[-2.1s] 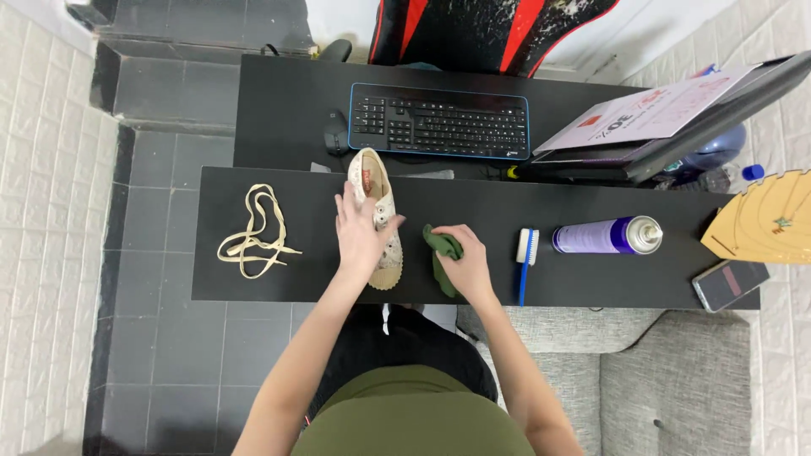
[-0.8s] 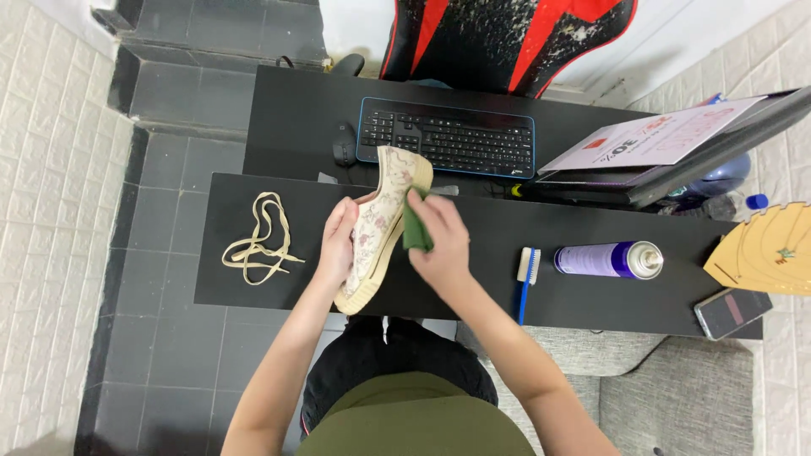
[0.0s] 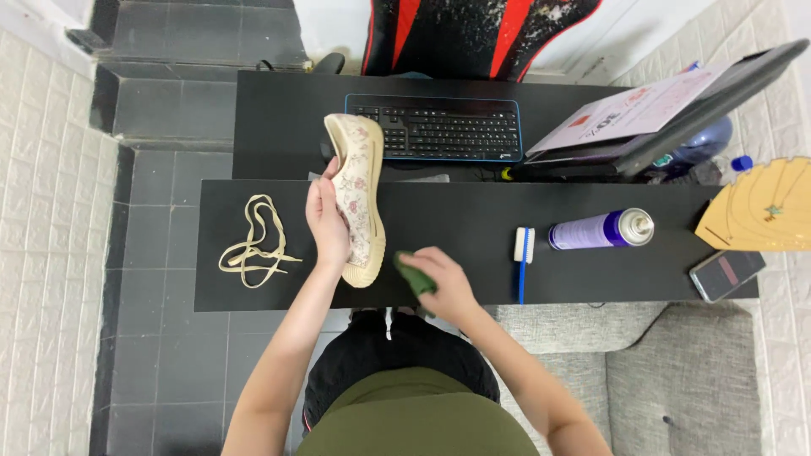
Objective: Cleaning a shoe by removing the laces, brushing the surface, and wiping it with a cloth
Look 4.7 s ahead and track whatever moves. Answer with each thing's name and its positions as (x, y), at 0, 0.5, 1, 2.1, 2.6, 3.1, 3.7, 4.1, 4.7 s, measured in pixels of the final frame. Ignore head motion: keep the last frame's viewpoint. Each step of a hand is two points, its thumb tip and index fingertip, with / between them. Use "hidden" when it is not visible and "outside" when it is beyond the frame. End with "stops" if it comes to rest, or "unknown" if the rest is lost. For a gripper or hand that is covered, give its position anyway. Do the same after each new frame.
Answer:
cream floral sneaker: (359, 200) (365, 226) (377, 224) (376, 222) stops
green cloth: (416, 276) (480, 275) (488, 273) (489, 233) stops
cream shoelace: (257, 244) (257, 244) (257, 244) (257, 244) (257, 244) (253, 238) (270, 278) (267, 304) (269, 332)
left hand: (323, 177)/(340, 181) (364, 198)/(370, 214) (391, 210)/(387, 214) (379, 258)/(357, 239) (358, 245)/(357, 234) (282, 257)/(277, 253) (175, 294)/(193, 291) (123, 303)/(129, 291) (63, 255)/(67, 261)
right hand: (426, 289)/(401, 261) (490, 261)/(490, 236) (501, 255)/(504, 228) (371, 243)/(366, 215) (385, 237)/(378, 217) (354, 276)/(340, 268) (344, 255)/(337, 255) (419, 288)/(415, 287) (466, 349)/(462, 354)

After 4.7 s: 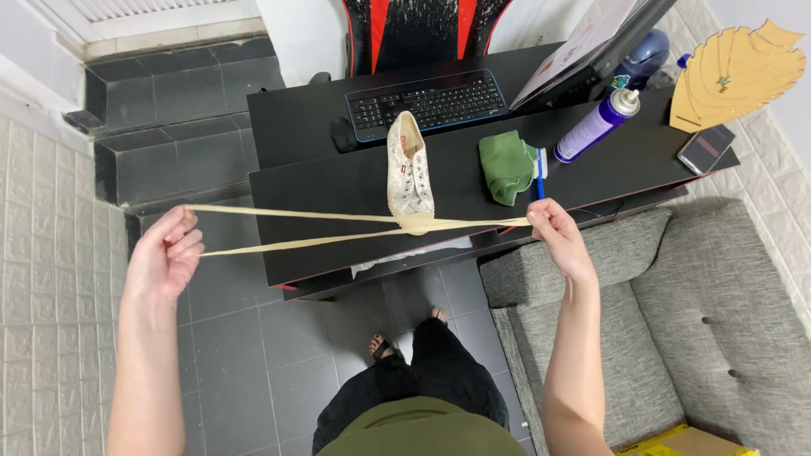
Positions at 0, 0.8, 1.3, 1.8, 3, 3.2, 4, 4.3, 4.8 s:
cream shoelace: (374, 227) (360, 281) (332, 382) (187, 371) (101, 371) (133, 379) (41, 380) (131, 383) (261, 300)
left hand: (183, 210)/(188, 215) (193, 323)/(140, 298) (324, 382)/(358, 373) (53, 435)/outside outside outside outside outside outside
right hand: (532, 213)/(529, 220) (553, 209)/(548, 220) (360, 342)/(333, 303) (341, 287)/(356, 304) (400, 273)/(400, 300) (380, 271)/(373, 288) (446, 347)/(456, 308) (494, 324)/(504, 303) (594, 253)/(617, 238)

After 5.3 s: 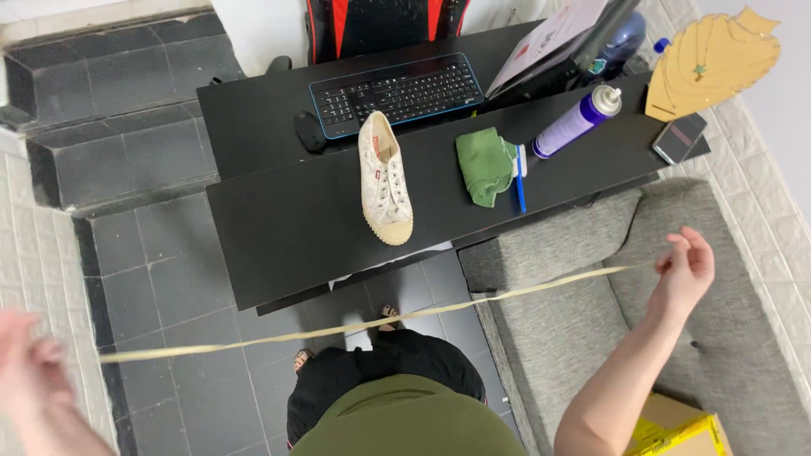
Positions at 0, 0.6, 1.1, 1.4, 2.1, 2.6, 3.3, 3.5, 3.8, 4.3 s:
cream floral sneaker: (384, 179) (384, 179) (413, 183) stops
cream shoelace: (374, 323) (411, 271) (370, 265) (371, 261) (382, 260) (384, 257) (388, 261) (388, 262) (391, 263) (399, 268)
left hand: (36, 320)/(19, 315) (387, 225)/(387, 226) (405, 205)/(403, 208) (404, 199)/(398, 211) (397, 203)/(397, 208) (397, 202)/(400, 209) (402, 208)/(401, 213) (398, 206)/(398, 211) (403, 210)/(403, 213) (405, 215)/(407, 218)
right hand: (675, 240)/(681, 232) (442, 216)/(439, 213) (435, 200)/(436, 203) (431, 202)/(434, 205) (432, 203)/(432, 205) (433, 202)/(434, 205) (436, 207)/(433, 208) (437, 207)/(433, 207) (437, 206)/(434, 206) (437, 212)/(434, 209)

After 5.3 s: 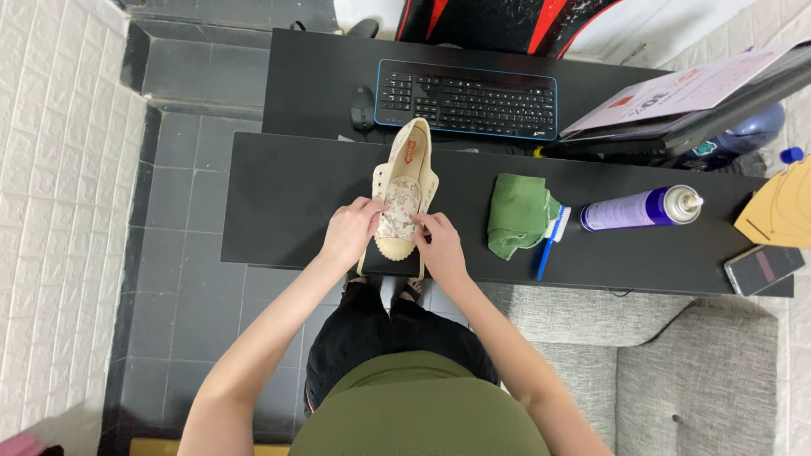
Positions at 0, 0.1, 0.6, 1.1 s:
cream shoelace: (364, 271) (364, 269) (387, 280) (398, 290)
left hand: (377, 216)/(384, 212) (378, 214)/(383, 214) (396, 211)/(400, 214) (418, 197)/(421, 192)
right hand: (420, 229)/(414, 220) (421, 229)/(415, 220) (412, 217)/(410, 216) (417, 201)/(420, 196)

